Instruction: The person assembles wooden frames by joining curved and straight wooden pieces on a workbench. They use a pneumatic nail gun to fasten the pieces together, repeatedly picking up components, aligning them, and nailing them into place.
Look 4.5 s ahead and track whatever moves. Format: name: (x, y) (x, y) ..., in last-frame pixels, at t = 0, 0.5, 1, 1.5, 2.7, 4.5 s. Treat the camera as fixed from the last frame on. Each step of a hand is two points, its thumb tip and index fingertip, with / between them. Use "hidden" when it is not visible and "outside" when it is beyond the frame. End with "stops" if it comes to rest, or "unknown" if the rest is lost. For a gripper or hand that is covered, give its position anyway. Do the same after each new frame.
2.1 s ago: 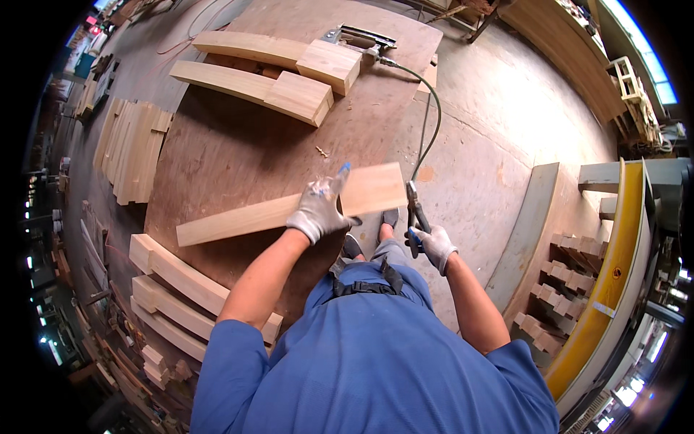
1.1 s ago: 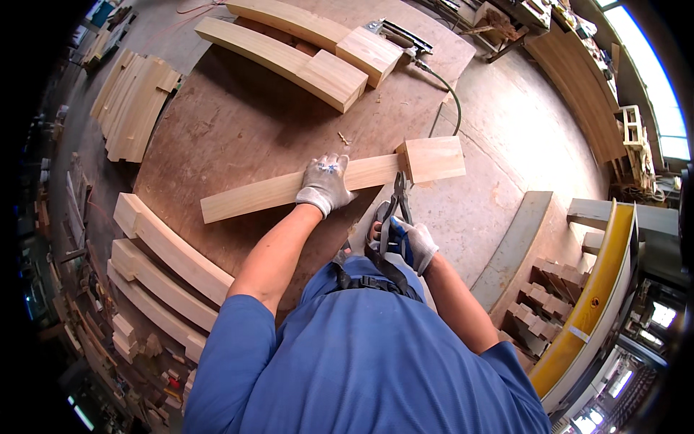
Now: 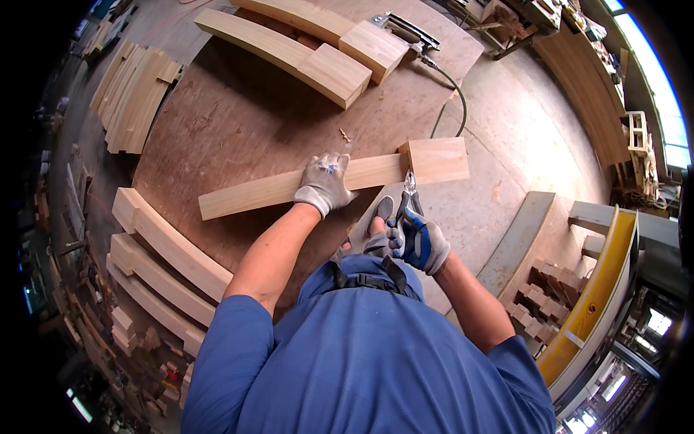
metal pliers: (408, 206) (429, 220) (403, 207) (381, 190) (432, 217) (415, 192)
right hand: (409, 208)/(390, 221) (427, 234)/(425, 242) (400, 217)/(385, 225) (381, 187)/(357, 190) (431, 236)/(434, 245) (417, 197)/(406, 215)

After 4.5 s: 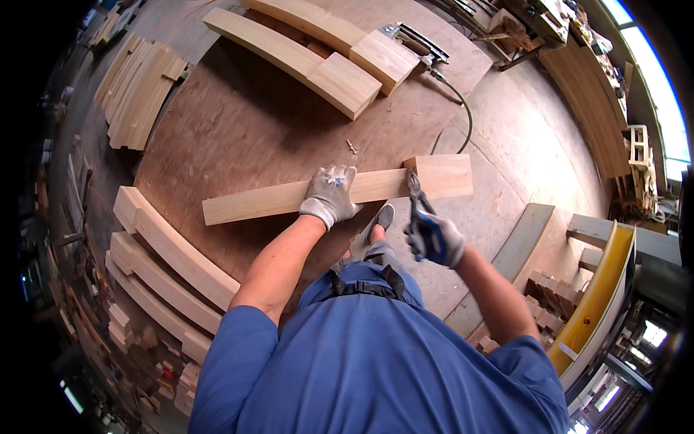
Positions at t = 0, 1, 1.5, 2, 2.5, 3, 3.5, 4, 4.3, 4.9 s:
curved wooden beam with end block: (340, 189) (257, 108) (241, 87) (245, 93) stops
curved wooden beam with end block: (182, 258) (182, 258) (182, 258) (184, 257) (199, 245) (234, 216) (236, 208) (227, 208) (237, 216) (236, 213)
metal pliers: (419, 206) (446, 279) hidden hidden hidden (443, 281) (424, 292) (406, 301) (398, 292) (390, 302)
left hand: (360, 205)/(351, 171) (280, 138)/(264, 116) (321, 145)/(289, 131) (214, 257)/(180, 262) (239, 252)/(202, 253) (284, 226)/(237, 220) (289, 226)/(243, 208) (282, 242)/(244, 211) (270, 248)/(246, 214) (280, 264)/(291, 231)
right hand: (420, 212)/(409, 229) (442, 300)/(445, 304) (389, 213)/(394, 219) (363, 225)/(370, 230) (363, 234)/(370, 239) (384, 247)/(390, 253) (390, 260)/(396, 267) (391, 295)/(396, 301) (391, 301)/(392, 305) (384, 309)/(382, 315)

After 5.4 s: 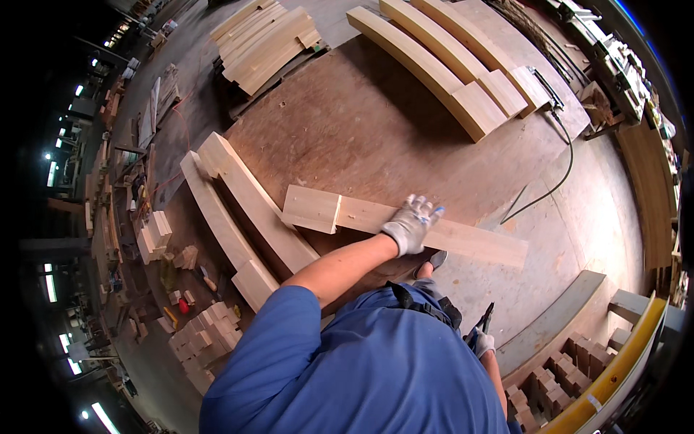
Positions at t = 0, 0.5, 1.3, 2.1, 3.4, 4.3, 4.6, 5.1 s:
curved wooden beam with end block: (401, 225) (478, 137) (393, 177) (413, 195) stops
metal pliers: (483, 324) (473, 326) (479, 302) (467, 259) (461, 244) (445, 222) (469, 240) (483, 255)
left hand: (424, 244)/(439, 209) (450, 181)/(431, 131) (401, 199)/(391, 189) (436, 217)/(441, 184) (429, 211)/(431, 179) (428, 208)/(431, 181) (432, 213)/(434, 180) (431, 214)/(433, 181)
right hand: (476, 327)/(473, 332) (467, 328)/(462, 334) (472, 307)/(467, 312) (459, 275)/(452, 280) (453, 256)/(439, 259) (447, 213)/(426, 210) (471, 239)/(453, 244) (480, 263)/(471, 269)

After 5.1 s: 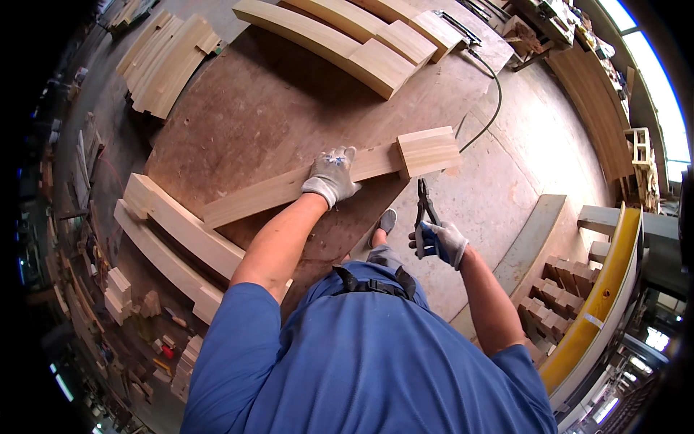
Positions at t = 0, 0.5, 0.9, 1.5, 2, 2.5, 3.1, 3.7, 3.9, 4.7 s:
curved wooden beam with end block: (336, 174) (334, 183) (334, 182) (323, 185) (319, 183) (320, 183) (279, 152) (281, 148) (274, 150) (295, 161)
metal pliers: (424, 213) (395, 219) (386, 187) (384, 190) (409, 188) (433, 235) (445, 235) (446, 230) (440, 230) (418, 221)
left hand: (357, 187)/(350, 152) (357, 195)/(351, 164) (358, 193)/(353, 163) (361, 193)/(357, 165) (364, 194)/(359, 163) (355, 189)/(361, 159) (302, 156)/(307, 136) (324, 173)/(328, 150) (325, 178)/(328, 157) (348, 211)/(341, 172)
right hand: (423, 222)/(416, 230) (396, 239)/(390, 250) (380, 192)/(367, 202) (387, 177)/(369, 189) (413, 187)/(398, 203) (433, 246)/(431, 256) (442, 246)/(438, 252) (434, 239)/(432, 245) (433, 241)/(431, 246) (423, 240)/(428, 239)

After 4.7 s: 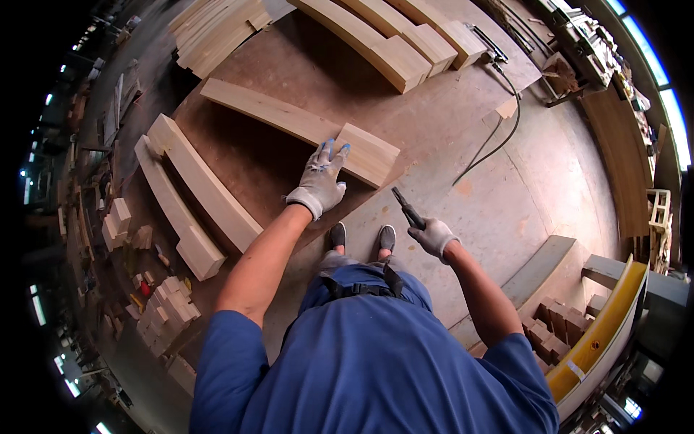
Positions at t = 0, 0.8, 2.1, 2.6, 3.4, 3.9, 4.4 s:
curved wooden beam with end block: (304, 126) (306, 126) (307, 127) (308, 127) (307, 127) (283, 127) (277, 128)
metal pliers: (410, 212) (380, 214) (418, 187) (425, 183) (414, 194) (388, 193) (305, 165)
left hand: (341, 183)/(343, 145) (361, 182)/(346, 146) (366, 179)/(346, 148) (366, 180)/(347, 148) (366, 181)/(348, 148) (355, 167)/(342, 143) (316, 322)/(309, 320)
right hand: (409, 231)/(417, 234) (375, 220)/(361, 232) (417, 206)/(424, 208) (430, 202)/(437, 200) (411, 203)/(408, 214) (382, 193)/(366, 194) (304, 180)/(311, 158)

